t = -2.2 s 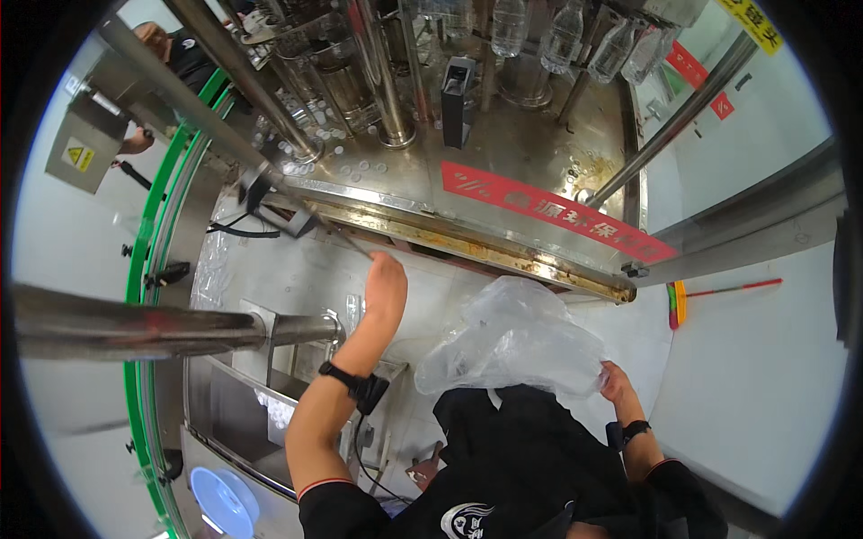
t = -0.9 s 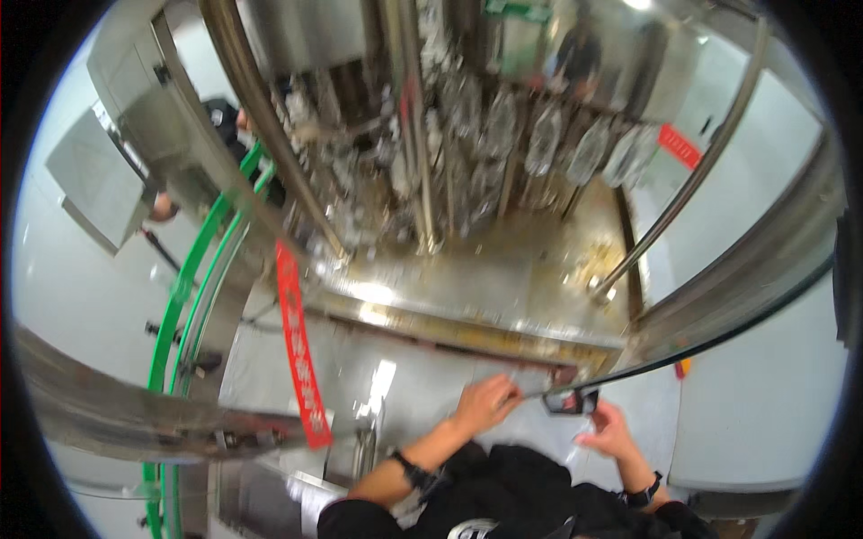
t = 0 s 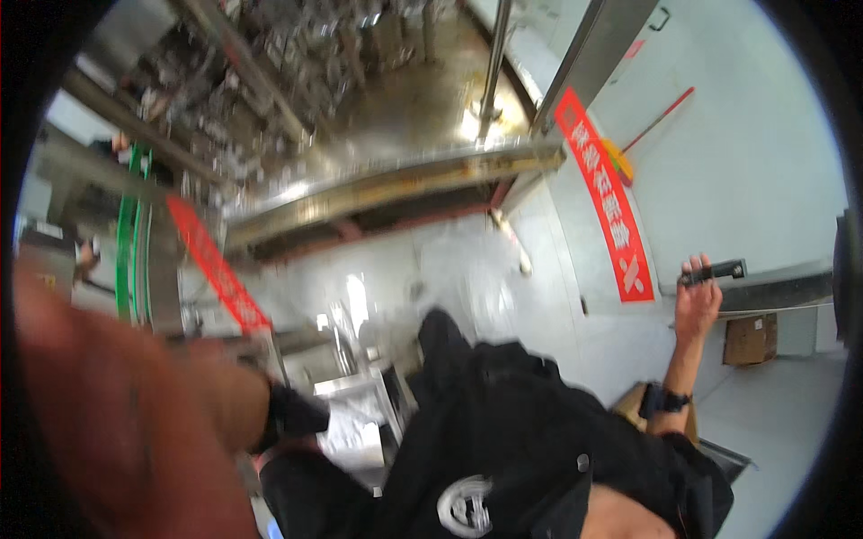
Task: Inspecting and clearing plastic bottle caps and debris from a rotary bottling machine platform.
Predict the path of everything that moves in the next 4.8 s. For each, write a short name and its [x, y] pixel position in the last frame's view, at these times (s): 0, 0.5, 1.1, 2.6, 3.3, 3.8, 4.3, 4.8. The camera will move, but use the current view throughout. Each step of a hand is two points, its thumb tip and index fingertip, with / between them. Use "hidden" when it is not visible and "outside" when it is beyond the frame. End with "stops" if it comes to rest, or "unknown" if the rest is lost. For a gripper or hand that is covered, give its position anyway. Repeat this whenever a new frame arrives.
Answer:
glass door with red banner: [607, 202] [579, 114] stops
handful of white bottle caps: hidden hidden hidden [380, 193] [372, 186] [384, 198] [349, 188] [341, 186]
right hand: [712, 285]/[701, 265] [590, 308]/[582, 310] [480, 220]/[496, 213] [375, 186]/[375, 193] [363, 183]/[366, 187] [376, 191]/[376, 198] [346, 179]/[341, 188] [336, 178]/[332, 188]

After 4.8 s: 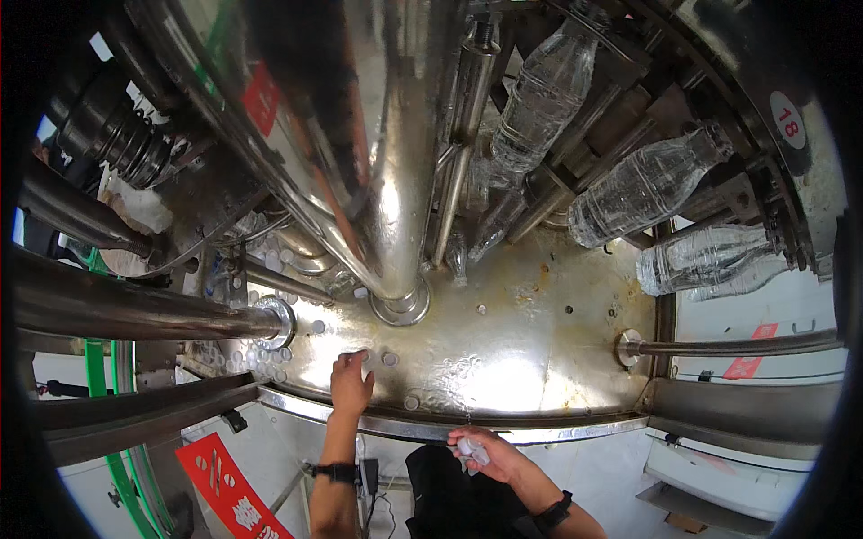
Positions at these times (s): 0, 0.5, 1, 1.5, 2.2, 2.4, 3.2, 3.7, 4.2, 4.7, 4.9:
handful of white bottle caps: [472, 453] [469, 428] [499, 440] [490, 440] [504, 443] [477, 429] [494, 431] [500, 434] [489, 441] [476, 464] [479, 462]
white bottle cap: [285, 137] [285, 137] [285, 137] [285, 137] [285, 137] [285, 137] [285, 137] [337, 299] [394, 416] hidden hidden
left hand: [375, 375]/[370, 356] [455, 420]/[452, 398] [328, 343]/[324, 327] [344, 428]/[336, 412] [381, 323]/[372, 308] [411, 392]/[399, 362] [401, 366]/[403, 352] [259, 225]/[256, 163] [400, 451]/[384, 407] [470, 503]/[468, 473] [453, 494]/[446, 457]
right hand: [465, 432]/[452, 438] [469, 408]/[451, 414] [496, 424]/[480, 426] [490, 426]/[478, 427] [507, 431]/[495, 429] [480, 414]/[462, 411] [490, 418]/[478, 421] [505, 424]/[490, 426] [494, 424]/[476, 430] [487, 439]/[456, 446] [488, 441]/[459, 446]

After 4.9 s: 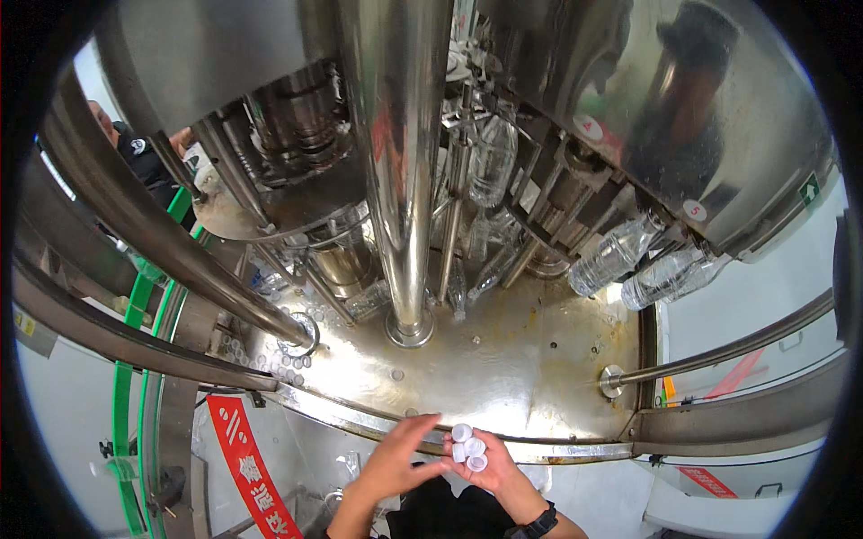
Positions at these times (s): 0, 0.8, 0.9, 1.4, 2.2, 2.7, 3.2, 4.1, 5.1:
handful of white bottle caps: [468, 449] [496, 459] [500, 459] [497, 463] [509, 490] hidden hidden [530, 503] [535, 510]
white bottle cap: [398, 375] [420, 381] [417, 377] [402, 379] hidden hidden hidden hidden hidden
left hand: [443, 459]/[439, 419] [421, 395]/[418, 385] [419, 388]/[414, 376] [403, 389]/[404, 375] [513, 498]/[521, 485] [549, 526]/[555, 515] [554, 528]/[561, 519] [530, 528]/[536, 515] [501, 501]/[503, 499]
right hand: [477, 429]/[451, 432] [502, 443]/[482, 446] [505, 443]/[486, 446] [506, 447]/[485, 450] [504, 464]/[486, 465] [536, 477]/[520, 481] [534, 477]/[521, 481] [532, 485]/[516, 487] [545, 497]/[528, 496]

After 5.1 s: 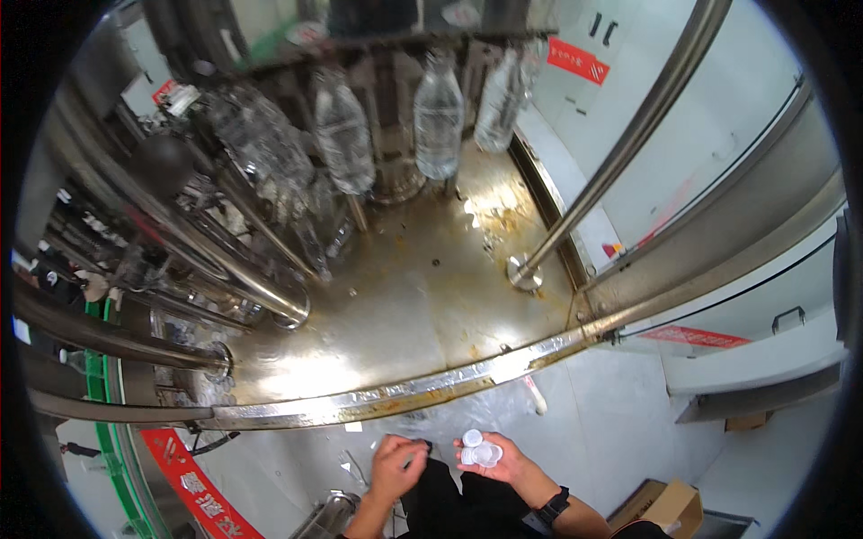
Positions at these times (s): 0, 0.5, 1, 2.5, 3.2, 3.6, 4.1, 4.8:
clear plastic bag: [472, 411] [472, 411] [447, 425] [453, 445] hidden hidden hidden hidden
handful of white bottle caps: [479, 450] [540, 453] [531, 453] hidden hidden hidden hidden hidden
clear empty plastic bottle: [225, 298] [225, 298] [225, 298] [225, 298] [225, 298] [225, 298] [244, 355] [256, 366]
left hand: [423, 453]/[423, 449] [414, 453]/[407, 447] [448, 440]/[439, 433] [473, 513]/[463, 504] [272, 397]/[269, 387] [267, 307]/[261, 299] [297, 360]/[308, 359] [320, 382]/[327, 385]
right hand: [484, 433]/[462, 437] [544, 439]/[531, 445] [536, 442]/[523, 447] [499, 437]/[495, 434] [474, 417]/[469, 416] [425, 415]/[423, 408] [416, 389]/[411, 380] [322, 385]/[322, 391]

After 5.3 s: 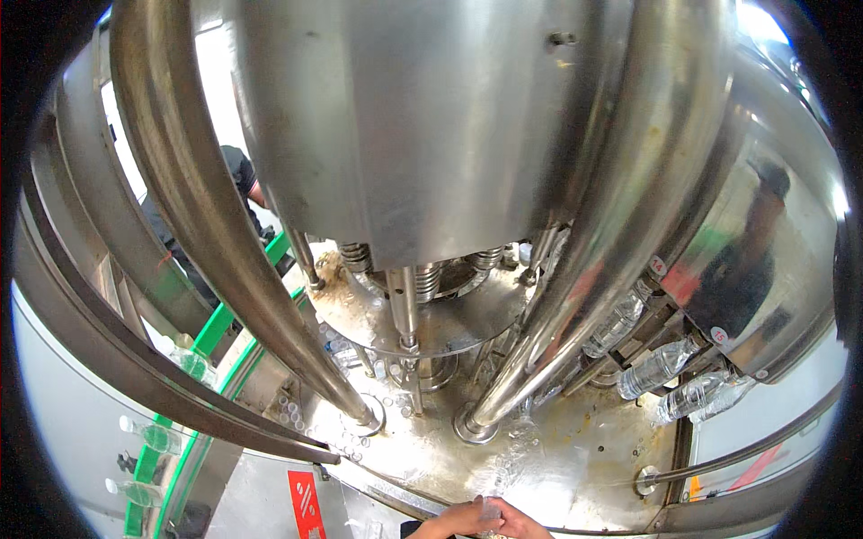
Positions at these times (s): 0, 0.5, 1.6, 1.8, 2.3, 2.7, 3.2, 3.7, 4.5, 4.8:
clear empty plastic bottle: [494, 493] [502, 508] [482, 514] [485, 514] [487, 496] [487, 494] [478, 487] [475, 504] [449, 503] [480, 521]
left hand: [498, 521]/[491, 514] [480, 482]/[470, 478] [477, 482]/[481, 484] [477, 481]/[479, 483] [465, 470]/[471, 476] [464, 473]/[468, 480] [452, 457]/[464, 470] [456, 465]/[461, 476] [425, 492]/[429, 494] [461, 520]/[463, 501]
right hand: [502, 502]/[490, 505] [517, 505]/[504, 514] [492, 504]/[471, 523] [501, 502]/[476, 523] [510, 488]/[466, 508] [511, 485]/[465, 504] [510, 485]/[459, 503] [491, 494]/[456, 507] [454, 533]/[460, 514] outside/[493, 518]

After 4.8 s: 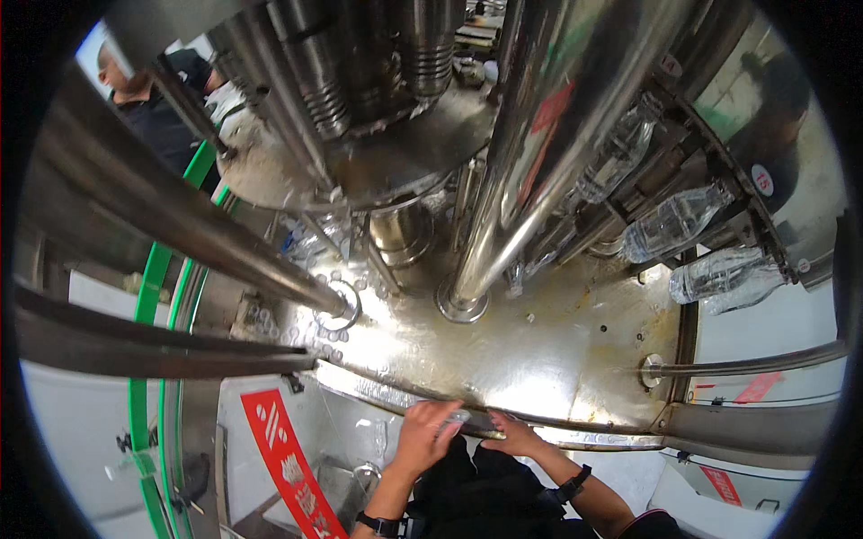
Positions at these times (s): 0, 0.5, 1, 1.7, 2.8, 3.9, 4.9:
left hand: [452, 421]/[450, 398] [395, 456]/[388, 449] [379, 355]/[374, 342] [353, 346]/[343, 336] [436, 423]/[439, 416] [372, 273]/[370, 266] [437, 374]/[452, 379]
right hand: [483, 447]/[491, 411] [540, 472]/[547, 450] [527, 447]/[533, 428] [521, 441]/[522, 426] [498, 433]/[501, 416] [562, 421]/[545, 418] [469, 406]/[467, 389]

